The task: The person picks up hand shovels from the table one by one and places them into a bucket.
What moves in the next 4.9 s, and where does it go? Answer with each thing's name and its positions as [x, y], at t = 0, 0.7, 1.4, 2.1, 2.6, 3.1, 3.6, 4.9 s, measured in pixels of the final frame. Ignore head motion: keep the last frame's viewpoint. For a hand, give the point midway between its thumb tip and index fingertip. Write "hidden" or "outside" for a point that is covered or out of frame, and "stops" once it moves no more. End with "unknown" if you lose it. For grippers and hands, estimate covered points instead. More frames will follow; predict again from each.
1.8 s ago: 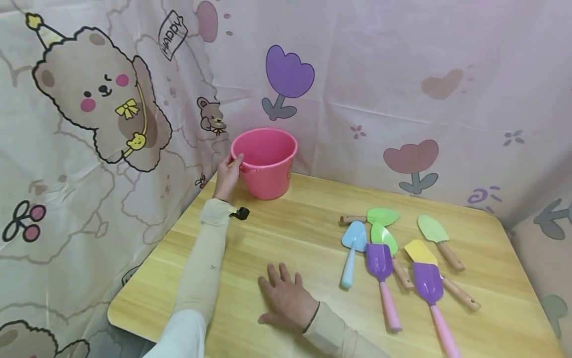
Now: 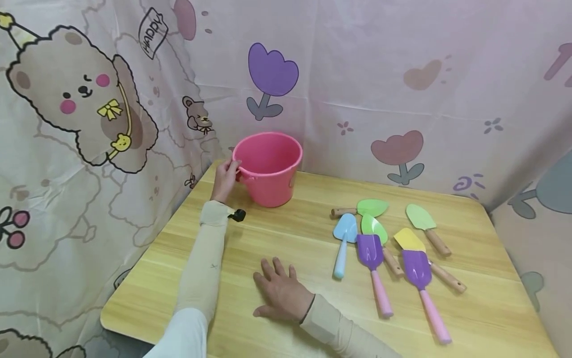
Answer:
pink plastic bucket: [268, 169] [286, 187] [295, 192] stops
left hand: [234, 160] [249, 173] [259, 176] stops

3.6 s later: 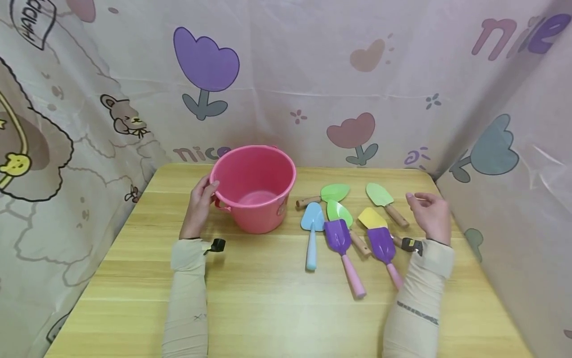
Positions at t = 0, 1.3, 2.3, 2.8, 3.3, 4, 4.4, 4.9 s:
pale green trowel with wooden handle: [387, 204] [386, 204] [395, 194] [393, 193] [382, 189] [372, 181] [364, 179] [353, 177]
right hand: [409, 194] [397, 217] [409, 200] [411, 196] [405, 190] [397, 181] [392, 176] [382, 172]

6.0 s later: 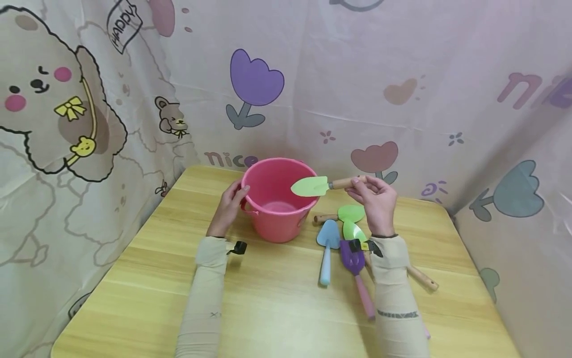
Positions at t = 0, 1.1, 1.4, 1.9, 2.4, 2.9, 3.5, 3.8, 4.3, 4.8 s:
pale green trowel with wooden handle: [329, 185] [310, 189] [305, 192] [303, 194] [307, 197] stops
right hand: [351, 178] [327, 178] [317, 181] [311, 183] [305, 186] [305, 187] [304, 187] [305, 186] [323, 189] [359, 209]

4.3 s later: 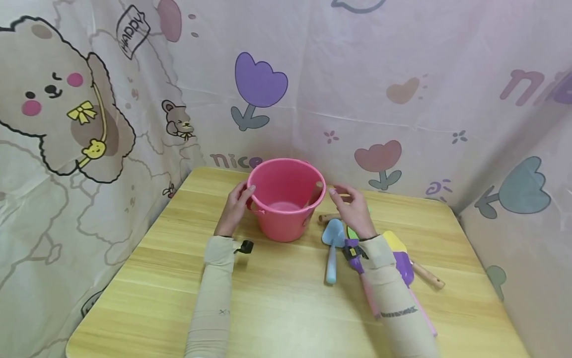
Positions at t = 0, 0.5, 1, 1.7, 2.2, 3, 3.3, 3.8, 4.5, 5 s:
yellow shovel with wooden handle: [410, 261] [410, 261] [410, 261] [410, 261] [407, 254] [410, 249] [410, 247] [412, 243] [415, 240] [418, 237]
right hand: [327, 188] [363, 208] [412, 231] [440, 268] [436, 275] [433, 270] [431, 267] [434, 266] [435, 257] [434, 253]

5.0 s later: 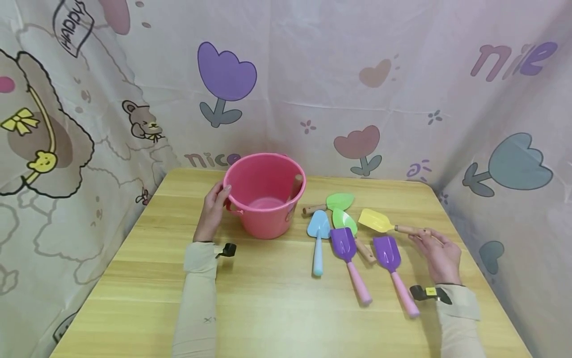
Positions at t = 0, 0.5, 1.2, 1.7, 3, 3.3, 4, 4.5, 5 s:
yellow shovel with wooden handle: [394, 227] [397, 219] [390, 210] [380, 202] [335, 184] [323, 185] [305, 186] [297, 188] [287, 193]
right hand: [418, 233] [422, 227] [418, 214] [410, 205] [363, 182] [350, 180] [329, 179] [318, 177] [301, 180]

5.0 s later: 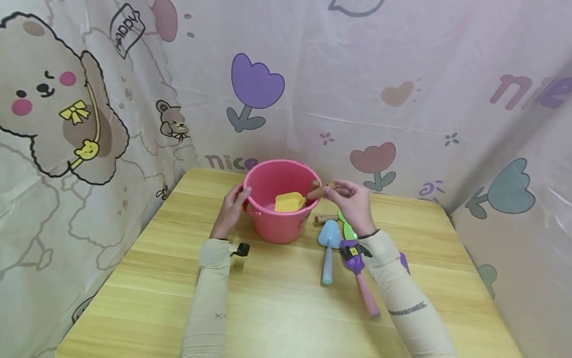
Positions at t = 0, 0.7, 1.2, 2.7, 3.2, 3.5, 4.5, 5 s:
right hand: [320, 186] [309, 191] [302, 196] [341, 202] [394, 229] [415, 245] [421, 296] [410, 306]

